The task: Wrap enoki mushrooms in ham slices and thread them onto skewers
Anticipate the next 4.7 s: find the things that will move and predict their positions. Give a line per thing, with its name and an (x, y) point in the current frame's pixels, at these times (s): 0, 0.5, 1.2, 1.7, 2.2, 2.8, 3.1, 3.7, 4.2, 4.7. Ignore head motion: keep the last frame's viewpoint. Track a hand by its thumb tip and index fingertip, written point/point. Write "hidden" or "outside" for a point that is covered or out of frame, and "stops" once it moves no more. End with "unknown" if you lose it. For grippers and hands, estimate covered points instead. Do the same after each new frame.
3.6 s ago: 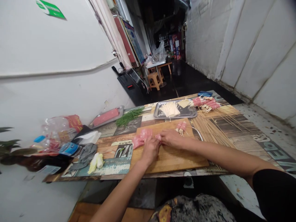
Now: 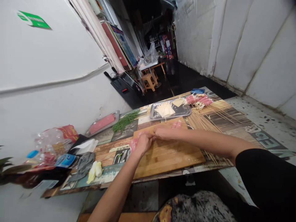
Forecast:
ham and enoki roll: (153, 137) (153, 136) (156, 133) (158, 132) stops
skewer with ham and enoki rolls: (177, 125) (177, 125) (177, 125) (177, 127) (170, 137) (168, 138) (168, 137) (166, 136) (162, 134) (162, 135)
left hand: (155, 137)/(155, 142) (154, 137)/(154, 142) (157, 133)/(156, 137) (160, 131)/(159, 137) (160, 131)/(158, 137) (160, 131)/(158, 138) (160, 131)/(159, 136) (159, 131)/(158, 137) (157, 133)/(158, 138) (164, 134)/(163, 137)

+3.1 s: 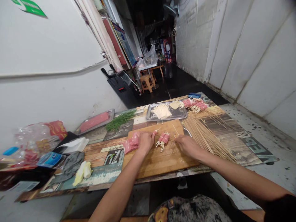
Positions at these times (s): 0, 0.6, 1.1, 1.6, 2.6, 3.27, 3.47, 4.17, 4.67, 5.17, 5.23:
skewer with ham and enoki rolls: (164, 139) (162, 138) (158, 136) (157, 136) (158, 135) stops
bamboo skewer: hidden hidden hidden hidden (214, 134) (176, 145) stops
left hand: (156, 132)/(154, 137) (155, 132)/(154, 138) (153, 134)/(153, 140) (160, 135)/(158, 138) (159, 138)/(155, 139) (159, 139)/(157, 139) (159, 139)/(158, 138) (160, 140)/(157, 136) (160, 140)/(159, 132) stops
right hand: (178, 142)/(178, 146) (176, 142)/(175, 144) (172, 140)/(171, 142) (170, 141)/(169, 142) (225, 141)/(226, 143) (189, 153)/(182, 153) (190, 154)/(183, 154) (189, 151)/(183, 150) (187, 152)/(184, 151) (185, 149)/(182, 151) (185, 149)/(182, 152)

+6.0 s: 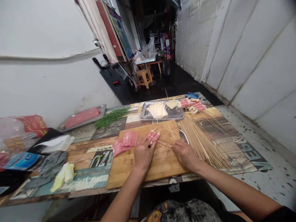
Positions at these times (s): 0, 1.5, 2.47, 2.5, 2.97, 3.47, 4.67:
ham and enoki roll: (151, 135) (151, 135) (194, 108) stops
skewer with ham and enoki rolls: (154, 137) (155, 137) (199, 108) stops
bamboo skewer: (166, 146) (168, 145) (207, 112) (207, 111) hidden hidden hidden
left hand: (154, 141)/(155, 135) (155, 142)/(157, 135) (152, 143)/(155, 138) (152, 143)/(155, 138) (155, 144)/(158, 141) (158, 146)/(160, 147) (163, 149)/(165, 142)
right hand: (174, 147)/(172, 151) (175, 147)/(176, 146) (204, 110)/(204, 112) (203, 110)/(203, 112) (190, 113)/(190, 110) (149, 121)/(150, 122) unknown

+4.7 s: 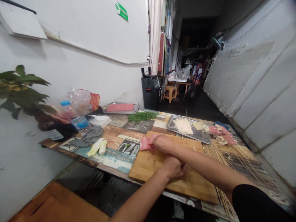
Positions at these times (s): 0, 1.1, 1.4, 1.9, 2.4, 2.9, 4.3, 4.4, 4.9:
left hand: (186, 164)/(188, 159) (160, 152)/(162, 147) (159, 152)/(163, 147) (177, 132)/(179, 131) (180, 130)/(183, 129) (182, 131)/(183, 133) (181, 131)/(184, 130) (181, 132)/(184, 130) (180, 131)/(180, 125)

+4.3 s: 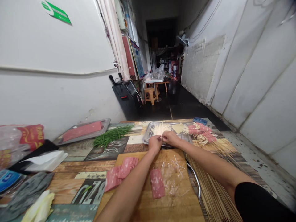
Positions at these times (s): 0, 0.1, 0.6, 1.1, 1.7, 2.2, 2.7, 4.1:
small bunch of enoki mushrooms: (161, 131) (161, 131) (161, 131) (168, 127) (176, 125) (171, 155) (162, 216) (157, 179)
left hand: (160, 141)/(163, 138) (160, 141)/(164, 138) (160, 141)/(159, 133) (163, 140)/(162, 138) (174, 126)/(178, 129) (175, 153)/(178, 158) (176, 202)/(165, 210) (158, 182)/(159, 178)
right hand: (163, 138)/(163, 139) (162, 139)/(161, 139) (161, 141)/(159, 139) (171, 118)/(170, 119) (180, 113)/(181, 114) (182, 136)/(181, 135) unknown

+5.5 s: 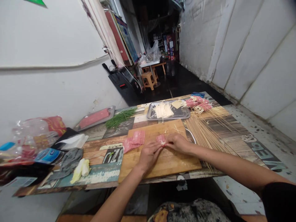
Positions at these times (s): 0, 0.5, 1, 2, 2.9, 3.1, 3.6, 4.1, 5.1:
left hand: (163, 148)/(165, 146) (161, 144)/(163, 143) (161, 145)/(163, 144) (163, 145)/(164, 142) (161, 142)/(164, 141) (160, 143)/(162, 141) (161, 142)/(165, 140) (162, 143)/(164, 140) (160, 140)/(160, 144)
right hand: (164, 145)/(166, 147) (163, 144)/(162, 144) (164, 146)/(162, 145) (162, 144)/(163, 145) (162, 143)/(163, 143) (162, 143)/(163, 142) (162, 144)/(163, 142) (163, 143)/(163, 141) (160, 139)/(162, 139)

